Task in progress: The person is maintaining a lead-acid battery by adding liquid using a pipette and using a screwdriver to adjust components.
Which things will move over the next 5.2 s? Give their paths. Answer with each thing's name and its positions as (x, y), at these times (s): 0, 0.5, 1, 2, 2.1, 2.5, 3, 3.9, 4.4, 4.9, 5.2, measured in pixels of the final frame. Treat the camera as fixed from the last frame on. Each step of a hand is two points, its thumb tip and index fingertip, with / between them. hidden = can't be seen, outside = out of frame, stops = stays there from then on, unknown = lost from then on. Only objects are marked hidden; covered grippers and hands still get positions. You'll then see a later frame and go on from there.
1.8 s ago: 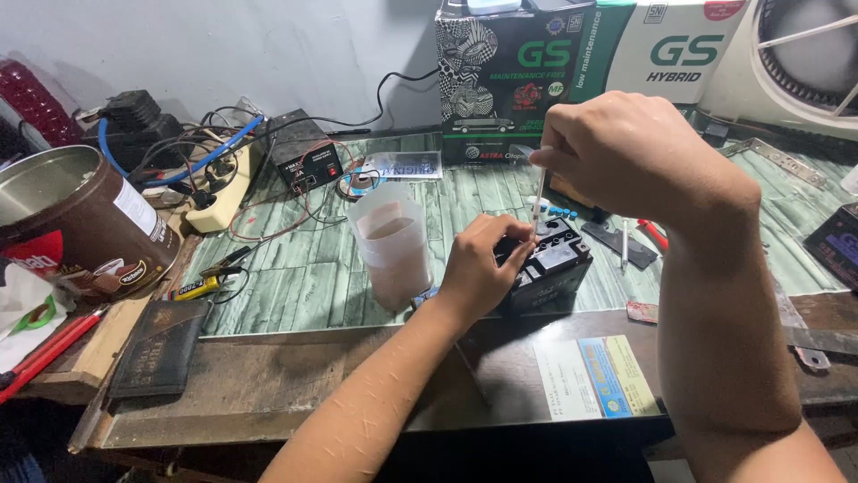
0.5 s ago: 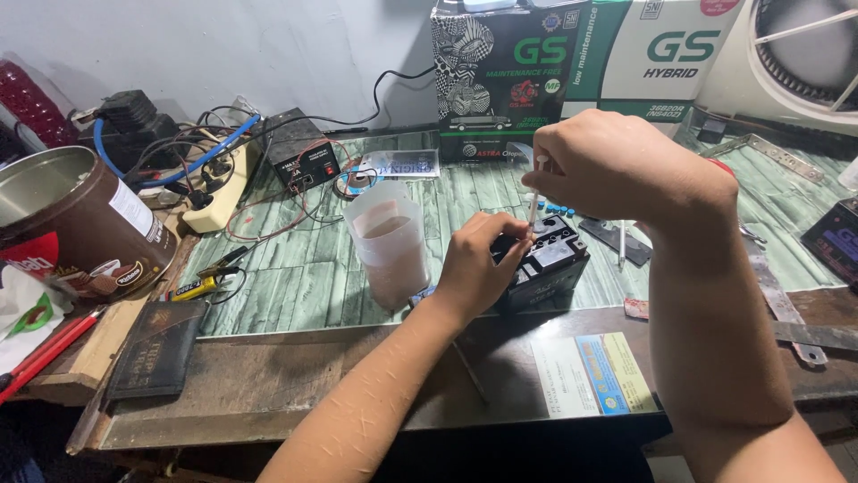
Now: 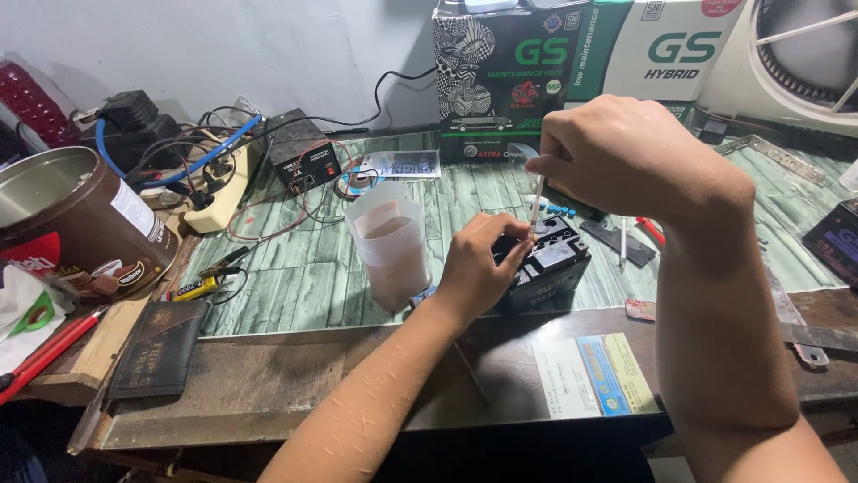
right hand: (534, 165)/(582, 174) (537, 131)/(579, 139) (526, 168)/(574, 167) (534, 155)/(574, 166) (537, 152)/(574, 161) (529, 154)/(569, 151) (530, 187)/(568, 187) (527, 138)/(579, 142) (536, 177)/(588, 177) (535, 156)/(583, 169) (537, 141)/(576, 150)

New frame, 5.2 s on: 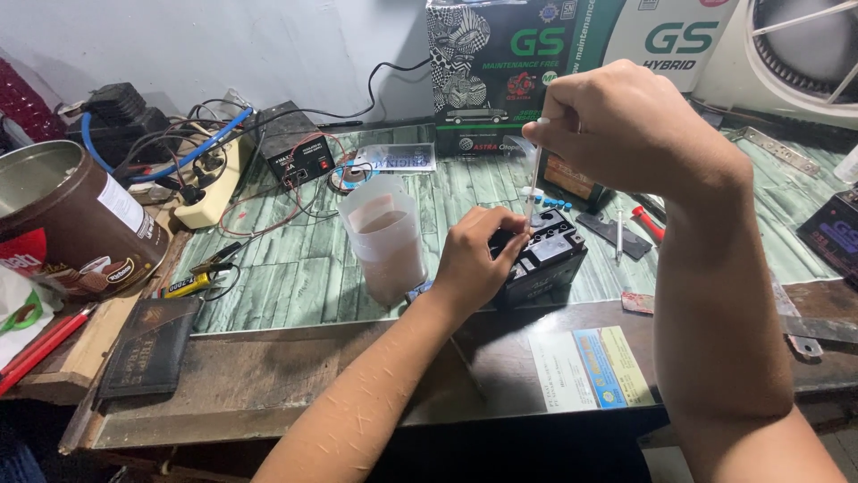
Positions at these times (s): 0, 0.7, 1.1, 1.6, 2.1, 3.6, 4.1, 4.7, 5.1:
thin clear syringe with white plunger: (535, 176) (532, 189) (532, 192) (533, 190) (534, 188) (532, 185) (526, 175) (514, 86) (434, 123)
left hand: (528, 234)/(523, 232) (531, 232)/(522, 233) (529, 231)/(522, 233) (528, 233)/(524, 231) (529, 235)/(524, 231) (529, 234)/(523, 229) (530, 224)/(526, 216) (562, 278)/(551, 276) (549, 278)/(539, 233)
right hand: (534, 133)/(574, 142) (529, 177)/(576, 177) (530, 180)/(583, 179) (539, 163)/(587, 166) (540, 151)/(592, 167) (547, 198)/(539, 184) (544, 178)/(557, 179) (529, 37)/(565, 28) (439, 110)/(481, 49)

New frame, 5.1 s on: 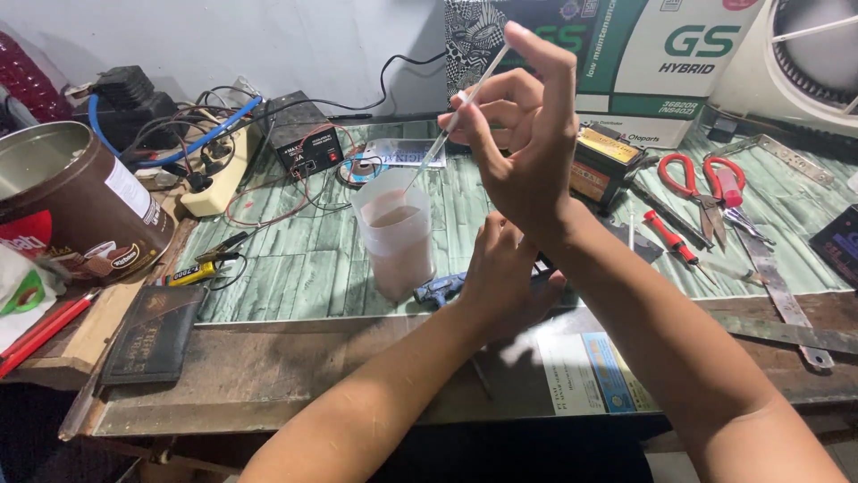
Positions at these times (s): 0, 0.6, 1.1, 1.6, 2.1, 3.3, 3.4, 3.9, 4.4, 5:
thin clear syringe with white plunger: (456, 114) (435, 145) (431, 161) (494, 102) (626, 160) (598, 224) (597, 228) (603, 228) stops
small black battery with open cell holes: (544, 270) (534, 272) (535, 273) (551, 256) (553, 254) (567, 257) stops
left hand: (560, 277)/(551, 232) (557, 273)/(554, 236) (560, 269)/(553, 246) (558, 271)/(548, 225) (563, 274)/(530, 202) (573, 288)/(572, 222) (567, 284)/(568, 221) (569, 287)/(573, 233) stops
right hand: (461, 101)/(508, 40) (439, 142)/(458, 106) (438, 139)/(442, 113) (520, 64)/(537, 44) (654, 132)/(662, 114) (606, 202)/(615, 193) (609, 206)/(624, 201) (617, 198)/(630, 188) (613, 217)/(642, 204) (607, 218)/(644, 203)

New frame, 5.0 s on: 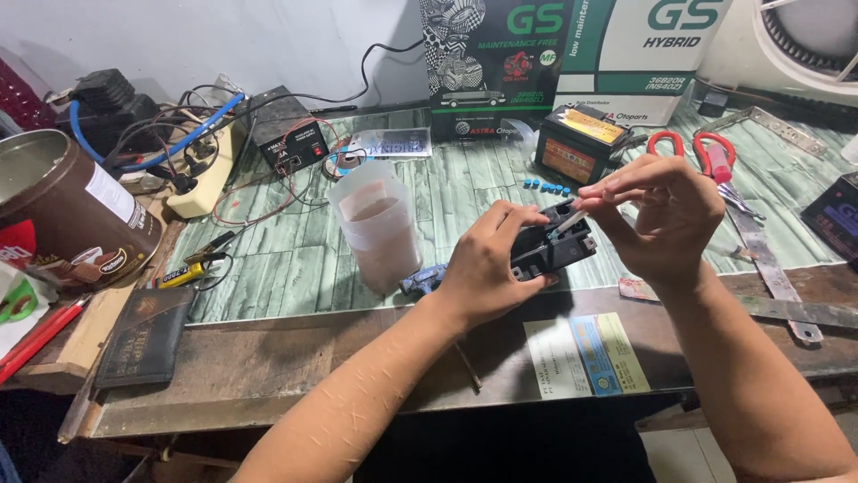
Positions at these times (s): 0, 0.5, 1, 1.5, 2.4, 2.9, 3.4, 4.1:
thin clear syringe with white plunger: (572, 220) (574, 217) (576, 220) (586, 237) (594, 234) (601, 223) (600, 226) (614, 219)
small black battery with open cell holes: (552, 246) (553, 245) (555, 246) (569, 243) stops
left hand: (552, 277)/(543, 221) (550, 276)/(544, 223) (564, 281)/(545, 224) (562, 249)/(555, 237) (572, 243)/(562, 238) stops
right hand: (578, 202)/(612, 186) (584, 199)/(619, 177) (584, 212)/(608, 184) (599, 245)/(609, 218) (609, 243)/(615, 223) (617, 223)/(629, 209) (613, 228)/(628, 214) (632, 215)/(646, 207)

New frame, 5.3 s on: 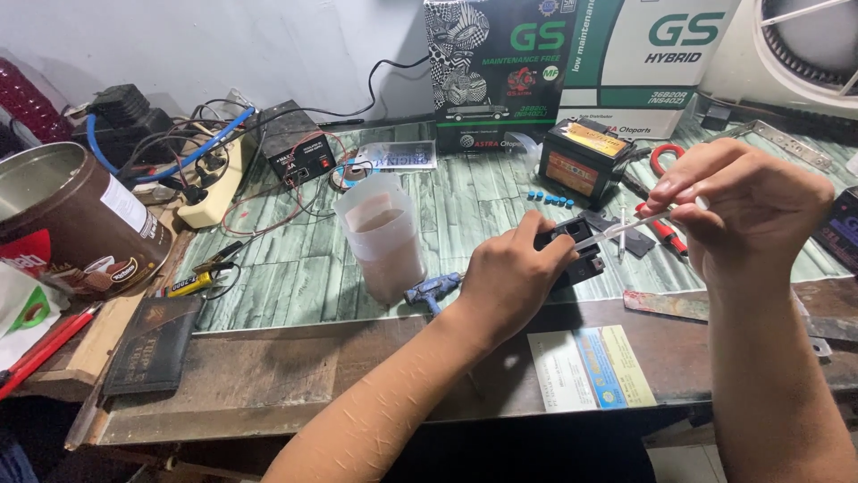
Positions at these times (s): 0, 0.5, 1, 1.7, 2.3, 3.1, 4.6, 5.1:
thin clear syringe with white plunger: (633, 224) (626, 213) (618, 208) (601, 199) (703, 131) (394, 175) (627, 177) (617, 175)
small black battery with open cell holes: (574, 255) (572, 252) (572, 251) (560, 249) (543, 252) hidden (535, 244) (533, 242)
left hand: (573, 253)/(557, 251) (570, 246)/(557, 244) (567, 244)/(553, 244) (584, 275)/(551, 205) (563, 255)/(519, 209) (539, 256)/(519, 261) (538, 281)/(513, 218) (519, 280)/(508, 218)
right hand: (668, 211)/(689, 200) (614, 214)/(643, 197) (618, 206)/(676, 174) (582, 207)/(657, 147) (713, 113)/(821, 130) (390, 153)/(408, 121) (675, 141)/(664, 150) (662, 136)/(647, 129)

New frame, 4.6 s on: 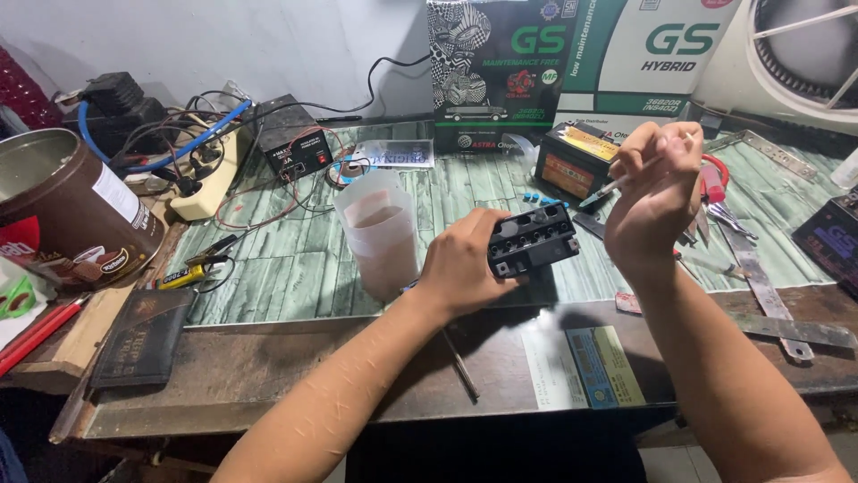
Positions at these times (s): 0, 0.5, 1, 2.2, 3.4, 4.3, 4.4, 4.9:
thin clear syringe with white plunger: (625, 178) (615, 176) (608, 183) (572, 202) (559, 205) (563, 199) (559, 207) (565, 215)
left hand: (535, 279)/(510, 217) (515, 278)/(506, 217) (514, 276)/(503, 217) (513, 278)/(502, 217) (512, 277)/(503, 215) (525, 277)/(500, 217) (529, 274)/(502, 217) (533, 280)/(505, 220)
right hand: (671, 145)/(661, 153) (660, 139)/(645, 132) (649, 163)/(625, 144) (595, 184)/(579, 165) (564, 192)/(547, 188) (573, 177)/(574, 184) (565, 192)/(574, 191) (593, 204)/(597, 203)

